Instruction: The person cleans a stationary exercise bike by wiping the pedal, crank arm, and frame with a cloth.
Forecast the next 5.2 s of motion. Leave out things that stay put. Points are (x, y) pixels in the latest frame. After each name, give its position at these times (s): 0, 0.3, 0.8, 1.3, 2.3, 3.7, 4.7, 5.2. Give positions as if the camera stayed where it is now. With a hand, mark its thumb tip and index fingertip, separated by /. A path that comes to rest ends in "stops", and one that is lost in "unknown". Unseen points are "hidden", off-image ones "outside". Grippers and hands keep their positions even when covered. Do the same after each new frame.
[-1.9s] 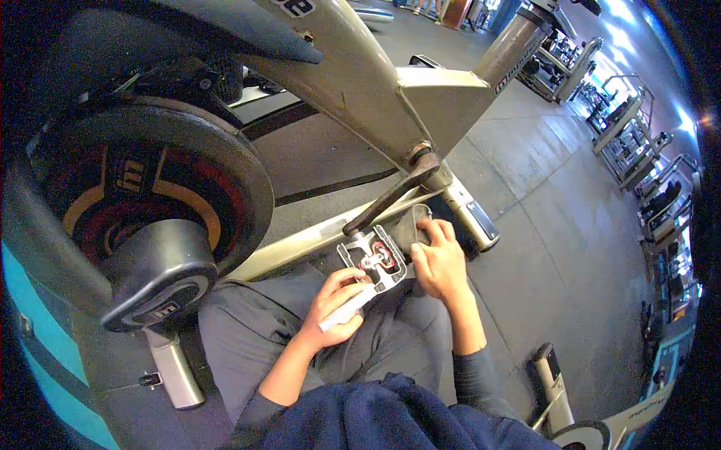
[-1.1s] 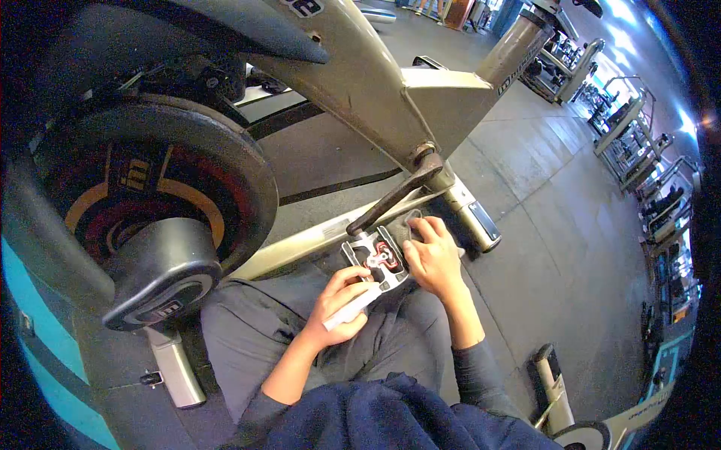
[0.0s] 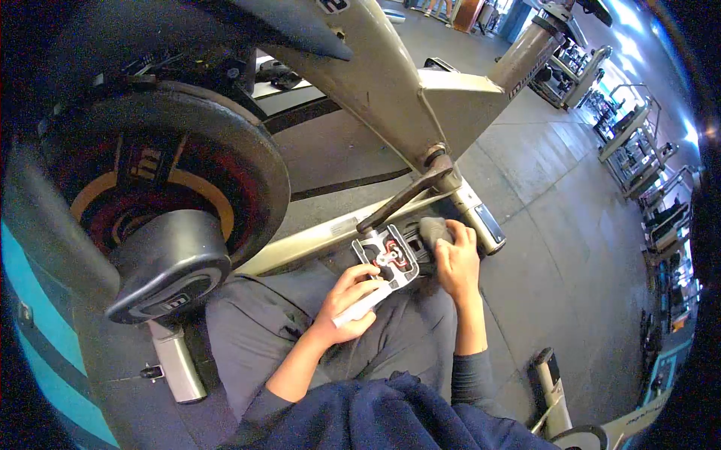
gray cleaning cloth: (434, 233) (424, 234) (417, 226) (407, 224) (419, 238) (426, 237) (433, 251) (440, 248)
right hand: (437, 243)/(436, 246) (430, 244)/(431, 249) (419, 235)/(418, 233) (411, 228)/(411, 231) (419, 252)/(416, 255) (426, 250)/(425, 246) (441, 263)/(434, 255) (450, 257)/(447, 251)

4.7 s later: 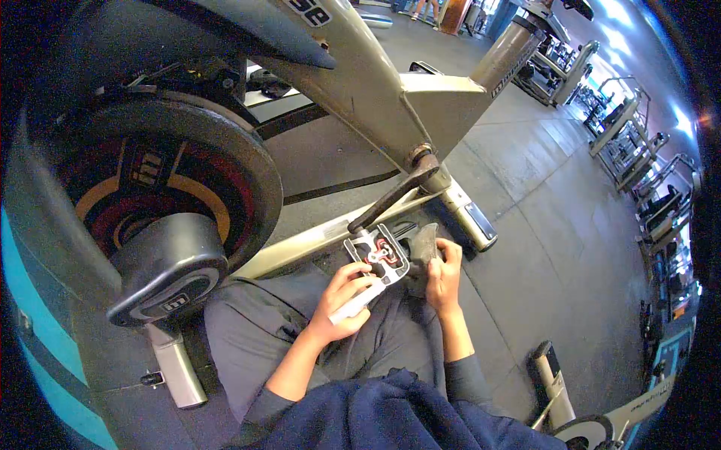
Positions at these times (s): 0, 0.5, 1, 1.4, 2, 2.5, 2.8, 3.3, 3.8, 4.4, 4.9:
metal bike pedal with black toe cage: (377, 255) (379, 255) (379, 255) (377, 255) (378, 255) (380, 253) (383, 245) (380, 241) (387, 236) stops
gray cleaning cloth: (422, 247) (429, 245) (430, 247) (424, 245) (428, 238) (437, 235) (429, 227) (426, 240) (415, 252) (447, 235) (442, 233)
small white spray tube: (356, 303) (357, 302) (356, 301) (356, 302) (354, 303) (350, 303) (359, 305) (367, 310) (374, 304) (383, 300) (382, 299)
left hand: (363, 306)/(376, 282) (364, 305)/(378, 283) (364, 308)/(376, 283) (364, 306)/(376, 283) (362, 305)/(375, 283) (358, 307)/(372, 285) (363, 310)/(377, 282) (370, 316)/(384, 279) (378, 309)/(396, 274) (384, 305)/(400, 276) unknown
right hand: (431, 259)/(424, 252) (439, 252)/(436, 247) (437, 255)/(434, 249) (431, 250)/(426, 245) (421, 249)/(422, 233) (448, 228)/(439, 219) (429, 237)/(427, 215) (441, 252)/(436, 227) (416, 287)/(410, 273) (434, 255)/(438, 239) (437, 254)/(442, 234)

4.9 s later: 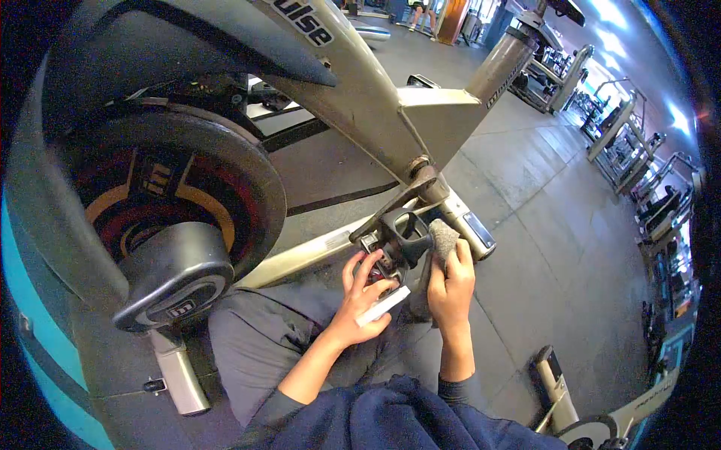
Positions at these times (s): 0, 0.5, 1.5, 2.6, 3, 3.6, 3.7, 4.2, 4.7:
metal bike pedal with black toe cage: (392, 244) (388, 244) (390, 247) (378, 250) (390, 248) (382, 250) (380, 249) (374, 251) (386, 248)
gray cleaning cloth: (440, 241) (416, 261) (404, 201) (384, 209) (402, 204) (380, 215) (380, 212) (374, 216) (401, 208)
right hand: (436, 261)/(440, 242) (417, 297)/(413, 277) (402, 217)/(409, 212) (373, 245)/(382, 223) (400, 218)/(406, 215) (382, 233)/(388, 213) (380, 229)/(391, 213) (368, 249)/(381, 231) (407, 216)/(406, 222)

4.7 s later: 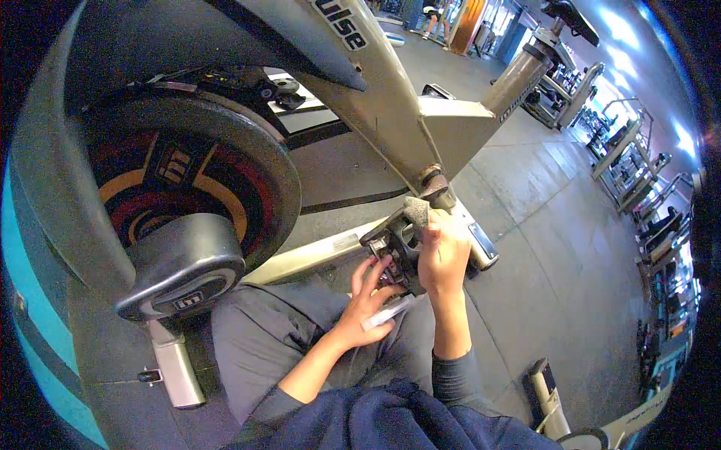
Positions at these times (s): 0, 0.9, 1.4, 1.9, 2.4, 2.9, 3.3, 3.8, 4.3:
metal bike pedal with black toe cage: (397, 252) (361, 273) (366, 273) (353, 277) (342, 281) (341, 282) (369, 273) (340, 283) (361, 275)
gray cleaning cloth: (417, 214) (373, 282) (359, 290) (371, 250) (345, 253) (346, 253) (346, 282) (340, 252) (351, 282)
small white spray tube: (388, 313) (357, 332) (350, 335) (362, 323) (355, 330) (355, 330) (352, 334) (355, 331) (351, 335)
left hand: (389, 320)/(401, 290) (373, 333)/(375, 309) (368, 335)/(369, 311) (369, 329)/(375, 306) (371, 332)/(376, 312) stops
right hand: (424, 222)/(420, 228) (373, 311)/(374, 304) (361, 322)/(362, 309) (366, 283)/(378, 270) (345, 285)/(350, 271) (346, 277)/(354, 267) (355, 321)/(351, 305) (331, 283)/(342, 266) (352, 325)/(357, 309)

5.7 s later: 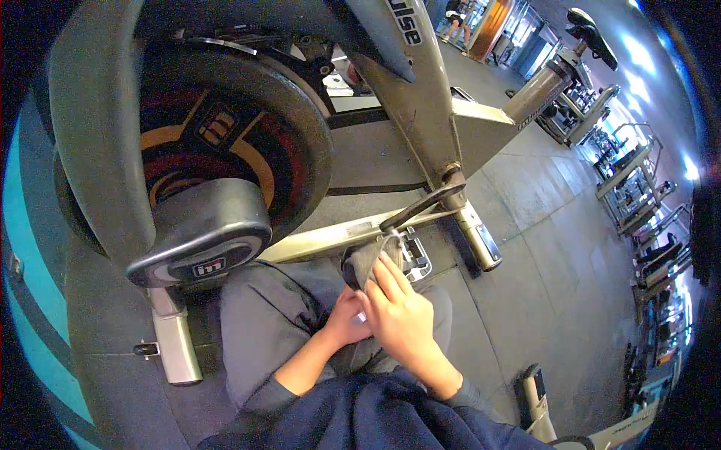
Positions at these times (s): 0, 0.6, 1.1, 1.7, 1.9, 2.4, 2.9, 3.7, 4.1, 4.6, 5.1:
metal bike pedal with black toe cage: (389, 258) (372, 261) (377, 263) (389, 258) (384, 260) stops
gray cleaning cloth: (371, 259) (399, 243) (397, 261) (375, 277) (405, 292) (415, 262) (395, 251) (393, 226) (399, 247) (389, 254) (404, 249)
small white spray tube: (360, 317) (369, 309) (366, 309) (356, 316) (369, 307) stops
right hand: (363, 296)/(369, 282) (388, 272)/(396, 262) (390, 290)/(397, 279) (370, 318)/(372, 300) (407, 309)/(406, 297) (412, 283)/(412, 271) (398, 277)/(396, 264) (393, 255)/(394, 246) (397, 273)/(397, 262) (397, 274)/(396, 265) (399, 285)/(400, 275)

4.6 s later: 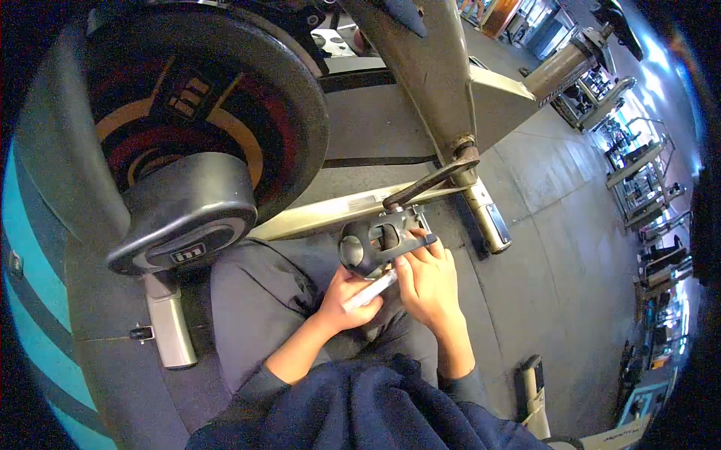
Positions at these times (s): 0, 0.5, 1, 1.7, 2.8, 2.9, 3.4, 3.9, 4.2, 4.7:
gray cleaning cloth: (392, 236) (409, 230) (411, 230) (419, 281) (437, 238) (429, 222) (416, 223) (420, 211) (412, 205) (410, 208)
right hand: (401, 259)/(399, 248) (402, 271)/(404, 260) (402, 261)/(402, 255) (431, 270)/(432, 254) (417, 274)/(420, 259) (413, 259)/(413, 248) (409, 262)/(407, 245) (398, 250)/(398, 228) (396, 240)/(397, 219) (394, 239)/(396, 218)

